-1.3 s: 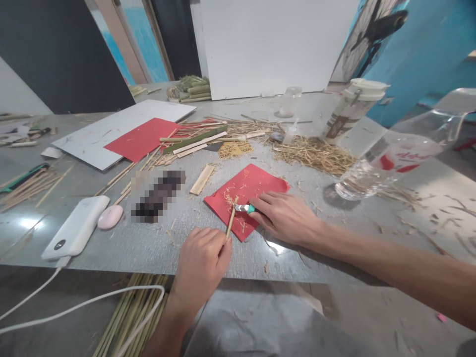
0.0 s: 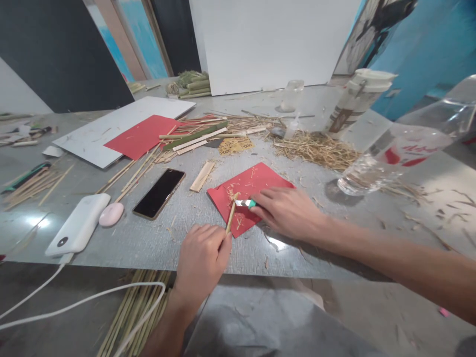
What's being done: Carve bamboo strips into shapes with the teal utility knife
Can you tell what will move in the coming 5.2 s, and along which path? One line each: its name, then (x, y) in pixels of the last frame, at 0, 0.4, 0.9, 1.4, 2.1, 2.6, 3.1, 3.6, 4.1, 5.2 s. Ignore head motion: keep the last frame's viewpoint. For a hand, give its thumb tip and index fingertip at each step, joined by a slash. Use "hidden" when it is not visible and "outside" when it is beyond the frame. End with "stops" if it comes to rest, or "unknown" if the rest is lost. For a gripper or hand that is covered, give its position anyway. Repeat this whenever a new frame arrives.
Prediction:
teal utility knife: (251, 203) (246, 217) (245, 217) (241, 223) (248, 204) (239, 223) (238, 216) (243, 202) (254, 191) (251, 200)
right hand: (250, 214)/(258, 213) (247, 217)/(257, 219) (246, 219)/(256, 220) (243, 221)/(252, 221) (244, 216)/(253, 216) (242, 219)/(250, 219) (242, 216)/(250, 216) (243, 209)/(251, 209) (254, 193)/(260, 200) (250, 206)/(262, 208)

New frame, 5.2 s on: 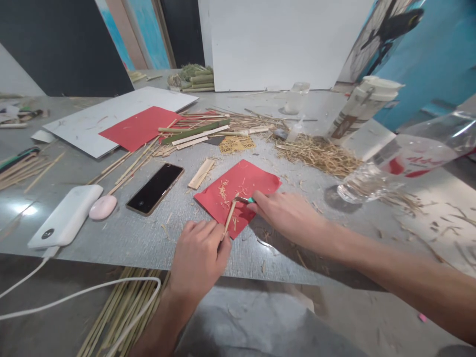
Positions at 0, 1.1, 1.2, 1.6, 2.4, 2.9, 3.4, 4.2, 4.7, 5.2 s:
teal utility knife: (251, 200) (254, 202) (252, 203) (272, 221) (283, 206) (279, 208) (274, 204) (284, 199) (285, 197) (255, 219)
flat bamboo strip: (229, 217) (229, 216) (229, 217) (228, 218) (244, 218) (245, 218) (235, 216) (247, 230) (241, 236) (224, 216)
left hand: (223, 232)/(221, 249) (223, 230)/(222, 248) (224, 230)/(221, 249) (224, 229)/(220, 248) (247, 225)/(250, 203) (244, 225)/(245, 213) (223, 228)/(223, 229) (239, 255)/(241, 241) (246, 230)/(249, 229) (236, 226)/(231, 212)
right hand: (249, 206)/(261, 209) (252, 205)/(262, 209) (250, 207)/(259, 209) (245, 204)/(267, 223) (259, 198)/(272, 207) (260, 210)/(266, 207) (261, 211)/(267, 209) (260, 200)/(258, 195) (259, 205)/(252, 192) (254, 229)/(248, 220)

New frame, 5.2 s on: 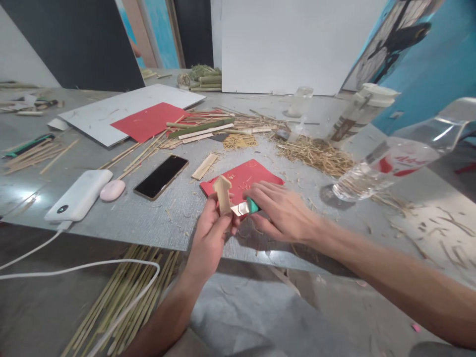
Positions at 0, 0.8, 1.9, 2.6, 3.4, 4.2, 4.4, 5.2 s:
flat bamboo strip: (224, 200) (224, 202) (220, 202) (218, 201) (219, 203) (225, 206) (222, 208) (220, 212)
left hand: (234, 209)/(231, 197) (245, 211)/(240, 206) (242, 211)/(240, 203) (241, 209)/(239, 204) (245, 210)/(226, 233) (249, 212)/(236, 230) (247, 209)/(225, 234) (244, 207)/(225, 236)

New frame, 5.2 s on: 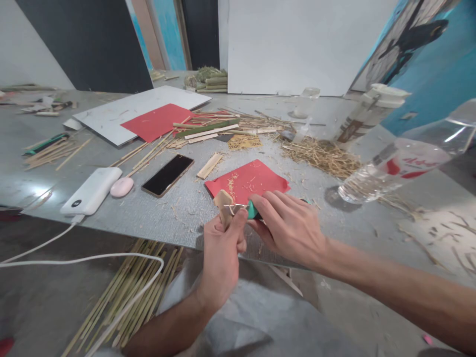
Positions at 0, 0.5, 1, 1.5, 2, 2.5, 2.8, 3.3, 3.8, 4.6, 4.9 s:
teal utility knife: (252, 209) (259, 206) (263, 199) (260, 203) (259, 206) (265, 198) (258, 208) (254, 213) stops
left hand: (248, 204)/(229, 233) (237, 206)/(236, 210) (234, 205)/(233, 214) (236, 206)/(236, 216) (237, 207)/(232, 225) (233, 205)/(233, 210) (234, 205)/(235, 212) (259, 223)/(246, 213) (266, 216)/(248, 213) (261, 215)/(249, 213) (259, 214)/(252, 211)
right hand: (250, 214)/(254, 209) (257, 214)/(255, 209) (263, 204)/(267, 211) (259, 207)/(266, 214) (257, 205)/(270, 222) (262, 205)/(261, 205) (254, 219)/(256, 212) (253, 221)/(250, 212) (256, 222)/(245, 207) (252, 221)/(246, 209) (252, 224)/(247, 209)

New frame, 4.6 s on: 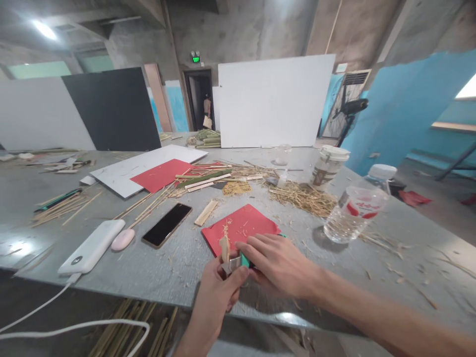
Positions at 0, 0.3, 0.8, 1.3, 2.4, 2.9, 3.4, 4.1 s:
left hand: (249, 262)/(242, 261) (247, 261)/(244, 258) (247, 262)/(243, 260) (249, 262)/(244, 260) (251, 260)/(247, 267) (244, 258)/(228, 282) (243, 255)/(227, 286) (241, 256)/(228, 291)
right hand: (244, 269)/(239, 256) (244, 272)/(239, 257) (243, 271)/(239, 254) (244, 268)/(241, 253) (247, 269)/(244, 257) (242, 267)/(249, 261) (242, 265)/(247, 259) (239, 267)/(244, 258)

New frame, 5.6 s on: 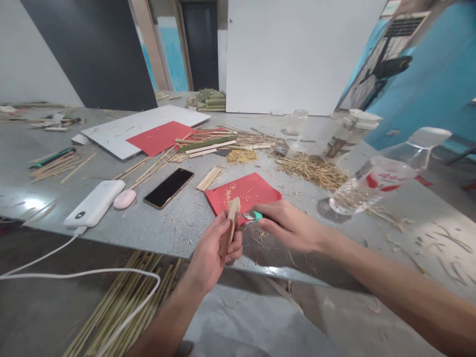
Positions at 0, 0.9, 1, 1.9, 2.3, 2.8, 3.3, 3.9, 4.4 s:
teal utility knife: (257, 216) (261, 228) (262, 227) (255, 223) (257, 226) (260, 219) stops
left hand: (234, 217)/(236, 227) (231, 216)/(234, 232) (231, 214)/(235, 231) (234, 215)/(232, 237) (234, 220)/(235, 248) (235, 221)/(243, 245) (233, 220)/(242, 243) (236, 221)/(242, 243) (236, 224)/(240, 247)
right hand: (252, 221)/(259, 230) (251, 217)/(261, 240) (253, 214)/(257, 240) (250, 232)/(260, 230) (253, 239)/(260, 228) (255, 231)/(263, 224) (262, 230)/(270, 229) (258, 225)/(272, 231) (259, 228)/(272, 237)

